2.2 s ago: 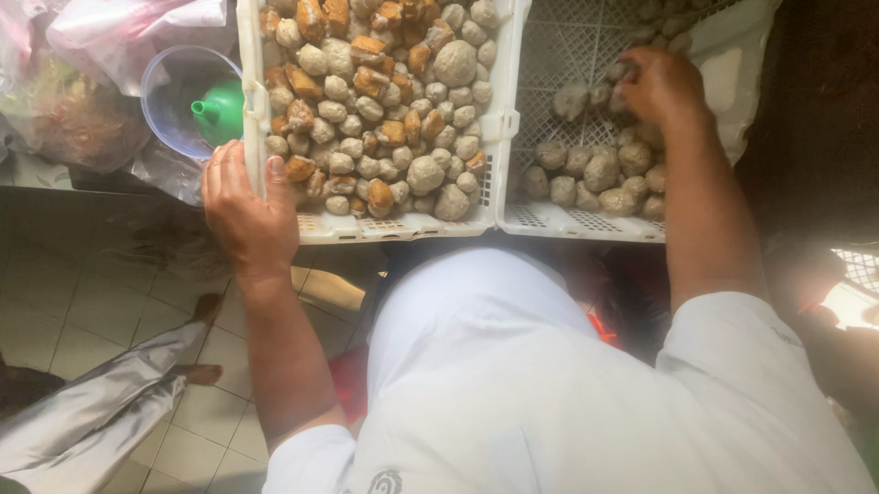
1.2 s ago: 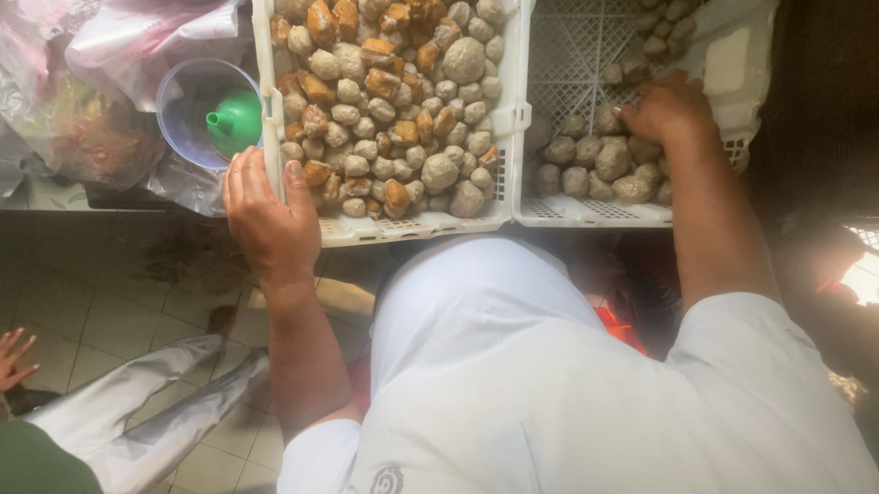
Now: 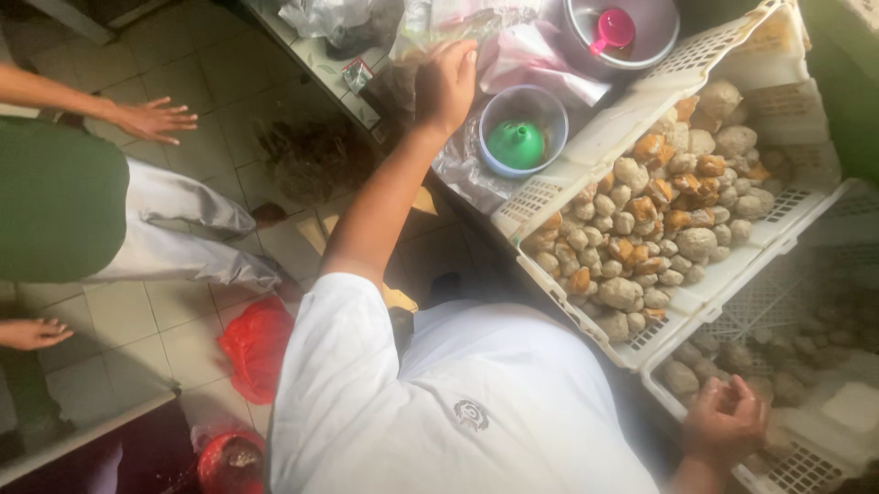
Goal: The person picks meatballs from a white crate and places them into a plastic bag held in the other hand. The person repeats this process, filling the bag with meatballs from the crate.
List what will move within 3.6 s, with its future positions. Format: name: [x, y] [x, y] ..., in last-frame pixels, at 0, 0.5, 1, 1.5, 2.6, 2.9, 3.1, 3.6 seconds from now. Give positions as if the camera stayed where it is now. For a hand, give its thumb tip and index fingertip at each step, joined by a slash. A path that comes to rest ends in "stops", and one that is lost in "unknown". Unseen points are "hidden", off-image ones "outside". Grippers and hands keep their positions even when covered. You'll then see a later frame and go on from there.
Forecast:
clear plastic bag with red print: [533, 62] [557, 67] [543, 60] [514, 58] [512, 48] [510, 70] [498, 97] [520, 54]
metal pot: [621, 27] [621, 27] [615, 15] [619, 9] [613, 23] stops
pink plastic scoop: [613, 29] [613, 29] outside [620, 37] [629, 40] stops
left hand: [475, 54]/[478, 43] [542, 9]/[542, 5] [527, 11]/outside [598, 44]/[597, 37] outside [513, 4]/[509, 11] [549, 16]/[530, 13] outside
right hand: [715, 392]/[728, 388] [727, 402]/[739, 400] [730, 395]/[742, 398] [724, 395]/[733, 402] [728, 399]/[736, 398] [729, 281]/[737, 283] [541, 130]/[567, 113] [556, 43]/[565, 22]

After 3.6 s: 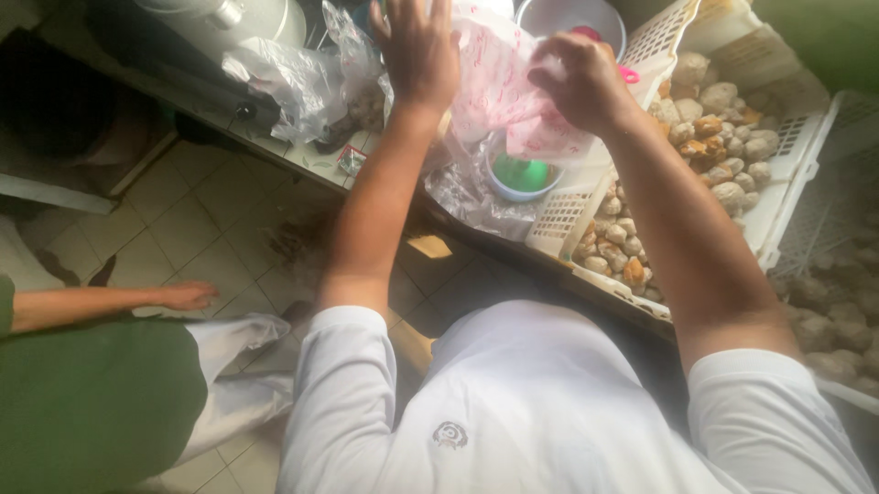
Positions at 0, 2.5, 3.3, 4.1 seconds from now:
clear plastic bag with red print: [508, 93] [822, 344] [834, 344] [820, 364]
left hand: [451, 31]/outside [536, 112]/[537, 110] [831, 253]/[843, 231] [779, 331]/[783, 324]
right hand: [542, 74]/[543, 55] outside outside [824, 308]/[842, 295]

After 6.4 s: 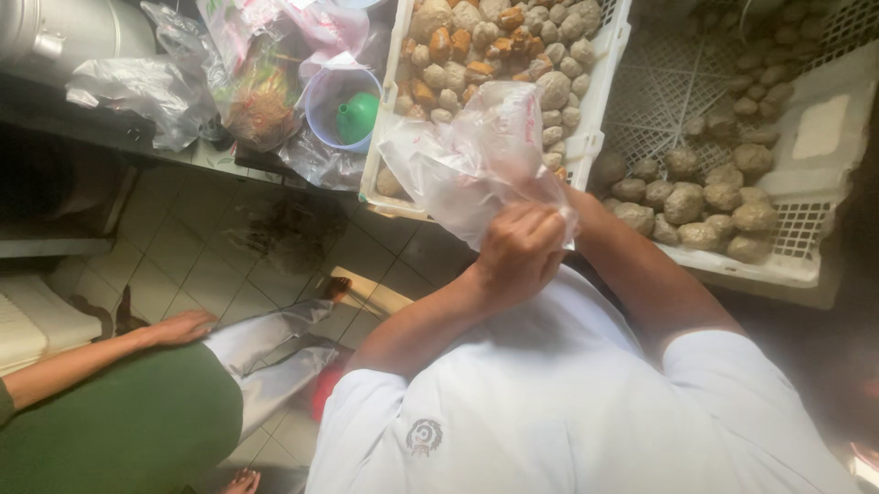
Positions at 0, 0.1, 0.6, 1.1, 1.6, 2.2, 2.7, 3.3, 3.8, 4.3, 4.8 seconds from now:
clear plastic bag with red print: [474, 158] [503, 128] [508, 117] [507, 110] [476, 105] [477, 129] [527, 158] [511, 136] [522, 109] [518, 111] [510, 114]
left hand: [565, 234]/[564, 227] [587, 246]/[592, 239] [507, 158]/[507, 143] [486, 180]/[464, 141] [421, 83]/[427, 82] [460, 149]/[455, 137] [493, 186]/[509, 195] [470, 119]/[486, 96] [484, 120]/[497, 99] [481, 129]/[487, 104] [468, 153]/[474, 128]
right hand: [501, 157]/[508, 140] [498, 140]/[503, 121] [542, 197]/[553, 163] [562, 142]/[617, 83] [538, 168]/[528, 133] [548, 196]/[558, 171] [614, 86]/[609, 94] [521, 157]/[534, 119] [637, 163]/[653, 149] [677, 211]/[680, 188] [515, 163]/[512, 138]

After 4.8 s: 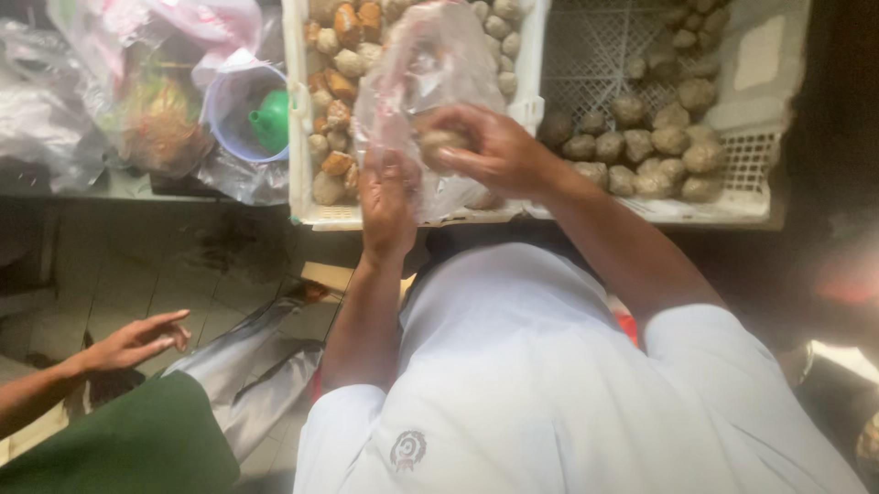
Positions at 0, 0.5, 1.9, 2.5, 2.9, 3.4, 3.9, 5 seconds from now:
clear plastic bag with red print: [429, 103] [415, 119] [409, 119] [408, 110] [379, 105] [352, 95] [347, 106] [492, 131]
large grey meatball: [439, 147] [420, 146] [414, 141] [472, 188] [600, 101] [581, 91] stops
left hand: [392, 156]/[393, 125] [365, 157]/[366, 123] [372, 172]/[375, 136] [372, 173]/[377, 131] [366, 174]/[371, 131] [363, 175]/[363, 136] [370, 174]/[369, 137] [446, 151]/[446, 108]
right hand: [446, 158]/[437, 128] [641, 103]/[643, 97] [482, 164]/[484, 160] [470, 215]/[453, 174] [581, 121]/[599, 83] [686, 39]/[694, 25] [668, 28]/[678, 18] [561, 172]/[567, 135]

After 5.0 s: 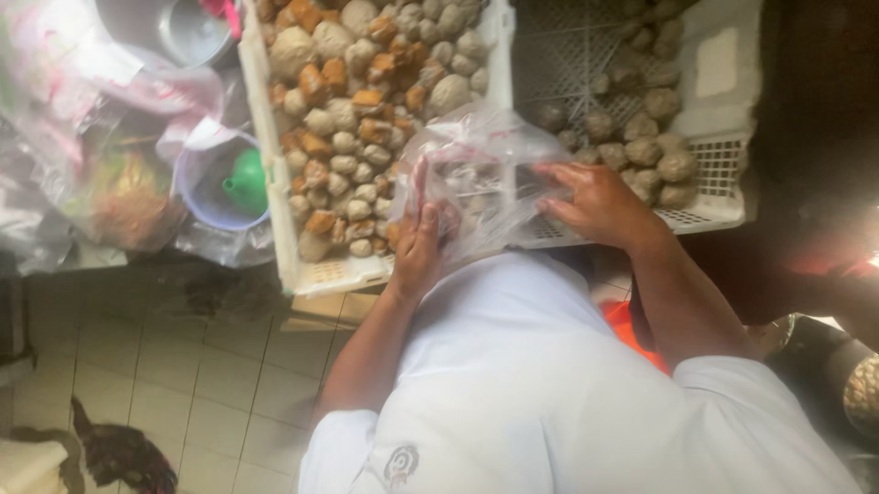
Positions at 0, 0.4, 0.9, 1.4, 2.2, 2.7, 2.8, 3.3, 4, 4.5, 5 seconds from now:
clear plastic bag with red print: [474, 181] [479, 173] [482, 170] [475, 165] [470, 159] [472, 152] [474, 159] [466, 159] [468, 156] [456, 159] [459, 160]
small grey meatball: hidden hidden [584, 129] [476, 208] [465, 177] [472, 171] stops
small grey meatball: hidden hidden hidden hidden hidden [593, 59] [580, 100] hidden hidden hidden hidden
small grey meatball: hidden hidden hidden hidden hidden hidden hidden [639, 39] [614, 31] [539, 86] hidden
left hand: [432, 208]/[424, 162] [421, 224]/[409, 189] [425, 219]/[422, 186] [422, 210]/[418, 168] [417, 215]/[409, 175] [419, 212]/[414, 173] [420, 214]/[416, 174] [423, 216]/[415, 175] [422, 214]/[416, 171] [407, 216]/[400, 174] [411, 220]/[403, 176]
right hand: [545, 208]/[546, 169] [624, 49]/[638, 43] [588, 141]/[585, 118] [578, 68]/[585, 57] [562, 48]/[559, 42] [585, 58]/[587, 38] [571, 121]/[561, 96] [642, 64]/[642, 35] [612, 43]/[621, 27] [537, 94]/[538, 68] [554, 154]/[538, 141]

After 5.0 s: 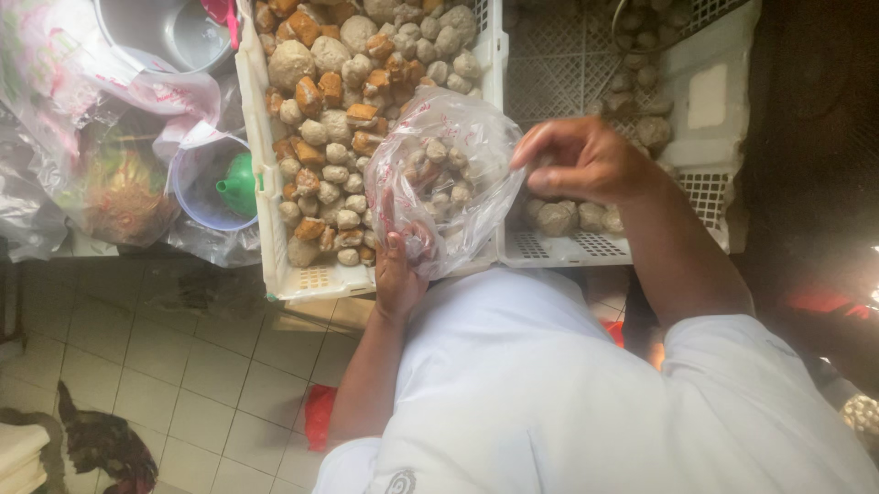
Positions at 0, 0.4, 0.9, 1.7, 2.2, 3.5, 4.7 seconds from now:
small grey meatball: [459, 193] [456, 193] [456, 191] [451, 198] [453, 198] [445, 201] [443, 184]
right hand: [534, 181]/[518, 167] [594, 51]/[598, 39] [534, 139]/[532, 114] [631, 69]/[635, 49] [556, 111]/[560, 95] [646, 34]/[643, 12] [513, 170]/[495, 138]

